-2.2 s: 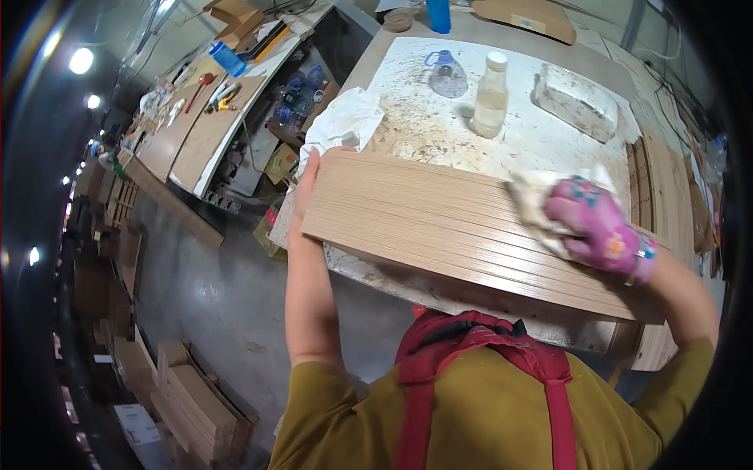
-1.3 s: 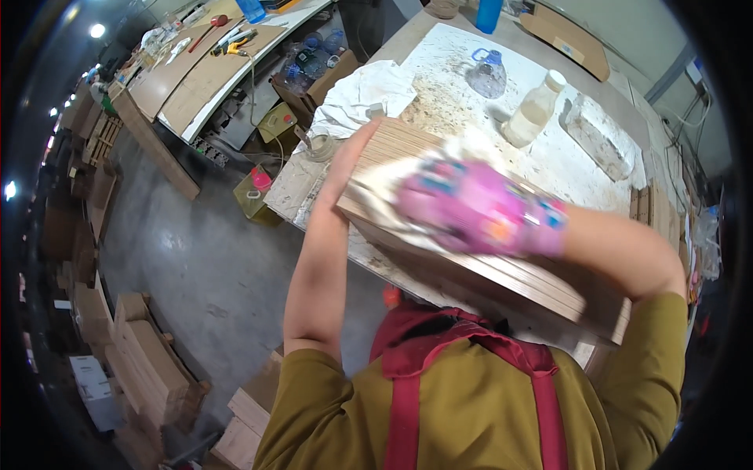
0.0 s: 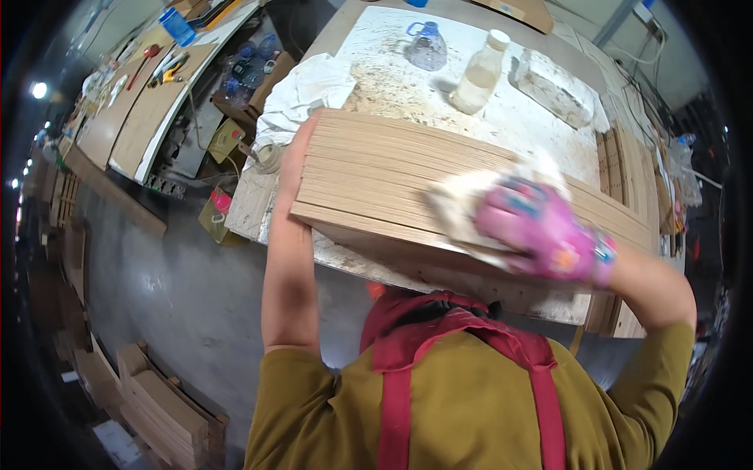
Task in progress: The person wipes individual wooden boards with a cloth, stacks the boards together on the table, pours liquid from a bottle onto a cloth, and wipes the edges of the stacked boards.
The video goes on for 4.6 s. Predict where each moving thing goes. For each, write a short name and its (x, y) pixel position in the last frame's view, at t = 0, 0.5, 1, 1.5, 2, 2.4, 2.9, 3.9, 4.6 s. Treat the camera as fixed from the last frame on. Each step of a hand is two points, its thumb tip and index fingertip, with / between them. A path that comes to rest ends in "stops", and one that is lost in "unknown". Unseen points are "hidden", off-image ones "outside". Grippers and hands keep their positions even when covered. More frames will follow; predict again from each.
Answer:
cream wiping cloth: (476, 206) (548, 97) (530, 127) (546, 136) (559, 124) (555, 119) (561, 120) (561, 129) (551, 128)
clear bottle with white cap: (480, 75) (480, 75) (480, 75) (480, 75) (480, 75) (471, 71) (505, 85) (535, 51) (509, 80)
stack of wooden boards: (471, 200) (479, 222) (512, 242) stops
left hand: (310, 117)/(331, 113) (306, 121)/(333, 123) (498, 72)/(486, 79) (545, 95)/(539, 90) (446, 88)/(435, 56) (466, 94)/(460, 67) (491, 101)/(485, 73) (509, 42)/(538, 50) (481, 82)/(505, 64)
right hand: (497, 259)/(480, 223) (556, 75)/(543, 64) (543, 101)/(536, 94) (567, 111)/(551, 105) (581, 123)/(576, 115) (576, 111)/(575, 110) (584, 113)/(577, 110) (588, 112)/(570, 105) (573, 104)/(559, 105)

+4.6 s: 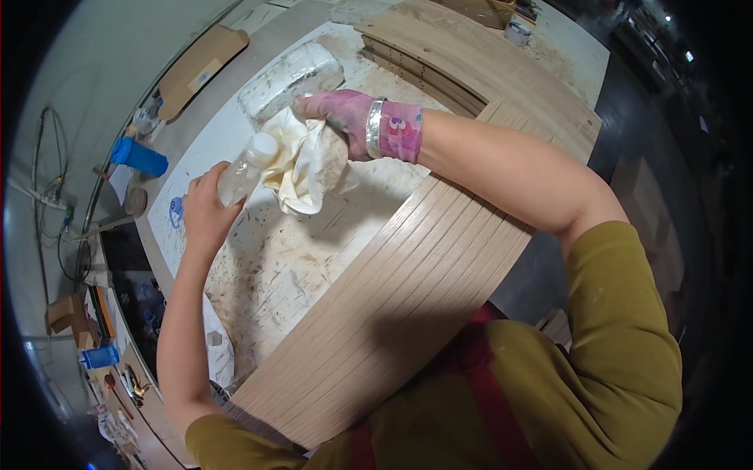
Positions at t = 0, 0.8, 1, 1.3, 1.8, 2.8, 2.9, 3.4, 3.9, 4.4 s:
cream wiping cloth: (306, 159) (308, 143) (296, 136) (296, 347) (310, 380) (228, 360) (255, 341) (253, 338) (474, 111) (341, 240)
clear bottle with white cap: (241, 174) (225, 203) stops
stack of wooden boards: (394, 294) (394, 294) (334, 327) (333, 335) (321, 338) (362, 314) (346, 311) (348, 316) (370, 282) (370, 304)
left hand: (236, 201)/(225, 166) (186, 390)/(207, 360) (228, 400)/(228, 370) (224, 398)/(227, 372) (223, 397)/(224, 364) (236, 395)/(238, 366) (230, 389)/(229, 360) (230, 391)/(228, 364) (209, 407)/(214, 381) (313, 394)/(260, 352)
right hand: (289, 116)/(287, 129) (303, 92)/(294, 103) (291, 84)/(280, 95) (356, 351)/(320, 350) (375, 399)/(344, 409) (283, 398)/(255, 393) (304, 372)/(272, 371) (266, 353)/(245, 347) (459, 148)/(453, 134) (361, 285)/(345, 276)

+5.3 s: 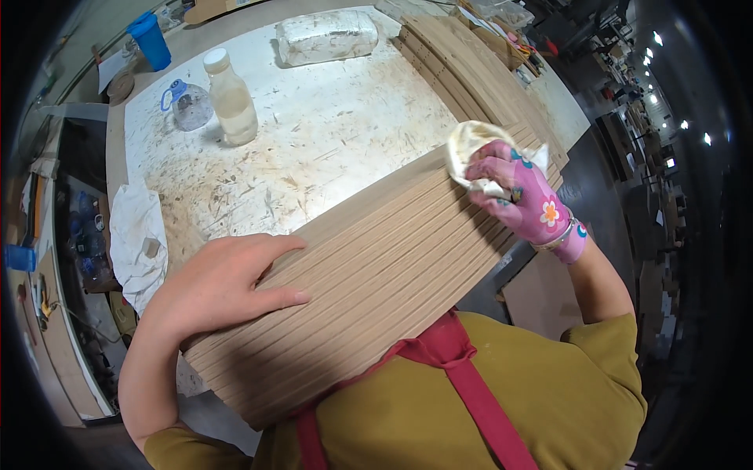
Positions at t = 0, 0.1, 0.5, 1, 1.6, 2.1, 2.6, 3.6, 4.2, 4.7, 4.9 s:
cream wiping cloth: (482, 153) (498, 147) (461, 157) (462, 168) (460, 163) (492, 156) (459, 168) (513, 142) (478, 161) (490, 156) (488, 156)
stack of wooden boards: (376, 276) (378, 275) (378, 276) (376, 278) (377, 274) (377, 270) (367, 274) (373, 261) stops
left hand: (301, 300)/(295, 248) (307, 295)/(299, 247) (309, 286)/(303, 239) (310, 287)/(303, 238) unknown
right hand: (479, 203)/(473, 178) (492, 190)/(485, 172) (457, 211)/(450, 189) (450, 222)/(435, 202) (450, 215)/(442, 206) (470, 197)/(467, 182) (429, 236)/(411, 206) (509, 163)/(507, 141) (477, 193)/(474, 174) (486, 178)/(487, 160) (492, 173)/(490, 158)

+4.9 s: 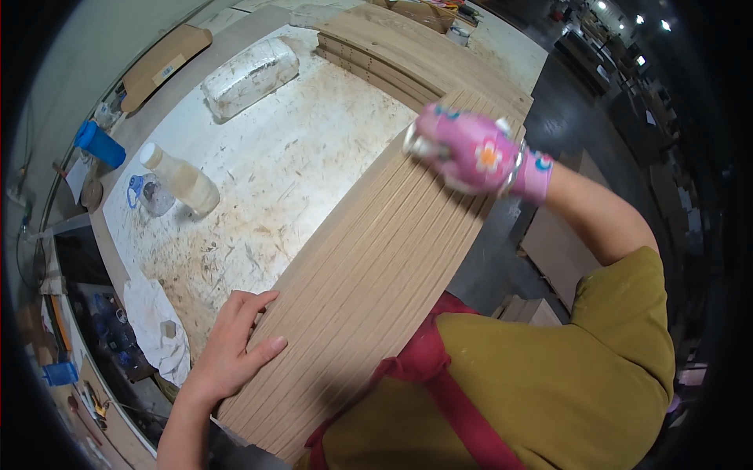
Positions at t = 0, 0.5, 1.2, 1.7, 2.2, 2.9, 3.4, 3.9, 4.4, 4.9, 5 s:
cream wiping cloth: (426, 141) (379, 60) (360, 90) (357, 88) (351, 89) (353, 90) (348, 94) (374, 77) (386, 171) (358, 222) (359, 220)
clear bottle with white cap: (184, 181) (184, 181) (178, 181) (283, 119) (251, 73) (253, 67) (224, 132) (199, 173) stops
stack of wooden boards: (367, 276) (365, 258) (363, 266) (363, 266) (363, 266) (363, 266) (363, 266) (363, 266) (370, 285) stops
left hand: (286, 347)/(273, 298) (270, 335)/(266, 296) (196, 190)/(177, 182) (258, 153)/(254, 107) (215, 103)/(242, 56) (210, 88)/(249, 46) (236, 151)/(211, 133) (263, 267)/(248, 231) (313, 326)/(289, 259) (324, 332)/(295, 263) (323, 334)/(294, 265)
right hand: (437, 156)/(429, 142) (371, 26)/(362, 32) (350, 54)/(338, 64) (352, 54)/(335, 63) (354, 50)/(336, 61) (355, 50)/(334, 61) (352, 48)/(336, 60) (377, 36)/(361, 44) (395, 195)/(379, 175) (376, 239)/(358, 219) (378, 237)/(359, 215)

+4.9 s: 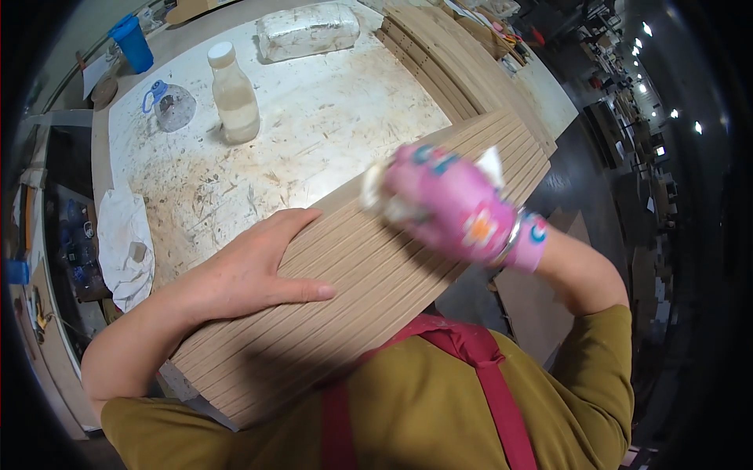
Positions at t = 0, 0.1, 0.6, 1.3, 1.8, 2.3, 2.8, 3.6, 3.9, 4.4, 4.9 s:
cream wiping cloth: (391, 194) (392, 192) (435, 163) (446, 164) (377, 205) (436, 157) (490, 137) (484, 145) (426, 163) (500, 133) (496, 126)
stack of wooden boards: (367, 273) (366, 272) (368, 269) (369, 272) (367, 274) (366, 260) (369, 257) (369, 257) (364, 256) (371, 246) (367, 250)
left hand: (326, 295)/(308, 216) (324, 297)/(306, 219) (329, 295)/(309, 216) (314, 260)/(319, 218) (307, 256)/(316, 219) (308, 259)/(312, 224) (309, 259)/(315, 222) (312, 256)/(318, 220) (304, 261)/(312, 225) (303, 261)/(312, 221) unknown
right hand: (401, 217)/(392, 191) (405, 215)/(394, 187) (429, 199)/(406, 169) (430, 185)/(427, 168) (401, 227)/(384, 202) (443, 183)/(439, 154) (474, 150)/(475, 133) (476, 163)/(476, 147) (438, 176)/(438, 154) (499, 157)/(495, 136) (484, 143)/(482, 127)

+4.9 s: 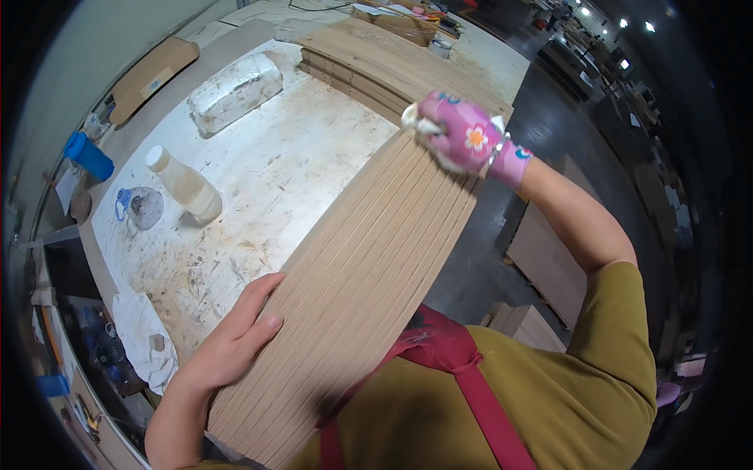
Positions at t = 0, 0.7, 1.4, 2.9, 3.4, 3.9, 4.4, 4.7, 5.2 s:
cream wiping cloth: (424, 125) (345, 224) (430, 122) (401, 139) (354, 125) (304, 182) (334, 229) (406, 98) (359, 168)
stack of wooden boards: (350, 280) (346, 287) (350, 272) (331, 249) (294, 226) (301, 245) (301, 245) (294, 255) (275, 285)
right hand: (418, 147)/(410, 131) (365, 240)/(344, 221) (425, 119)/(422, 112) (409, 152)/(402, 128) (366, 138)/(357, 114) (312, 193)/(295, 169) (364, 222)/(336, 201) (423, 106)/(411, 95) (370, 178)/(359, 164)

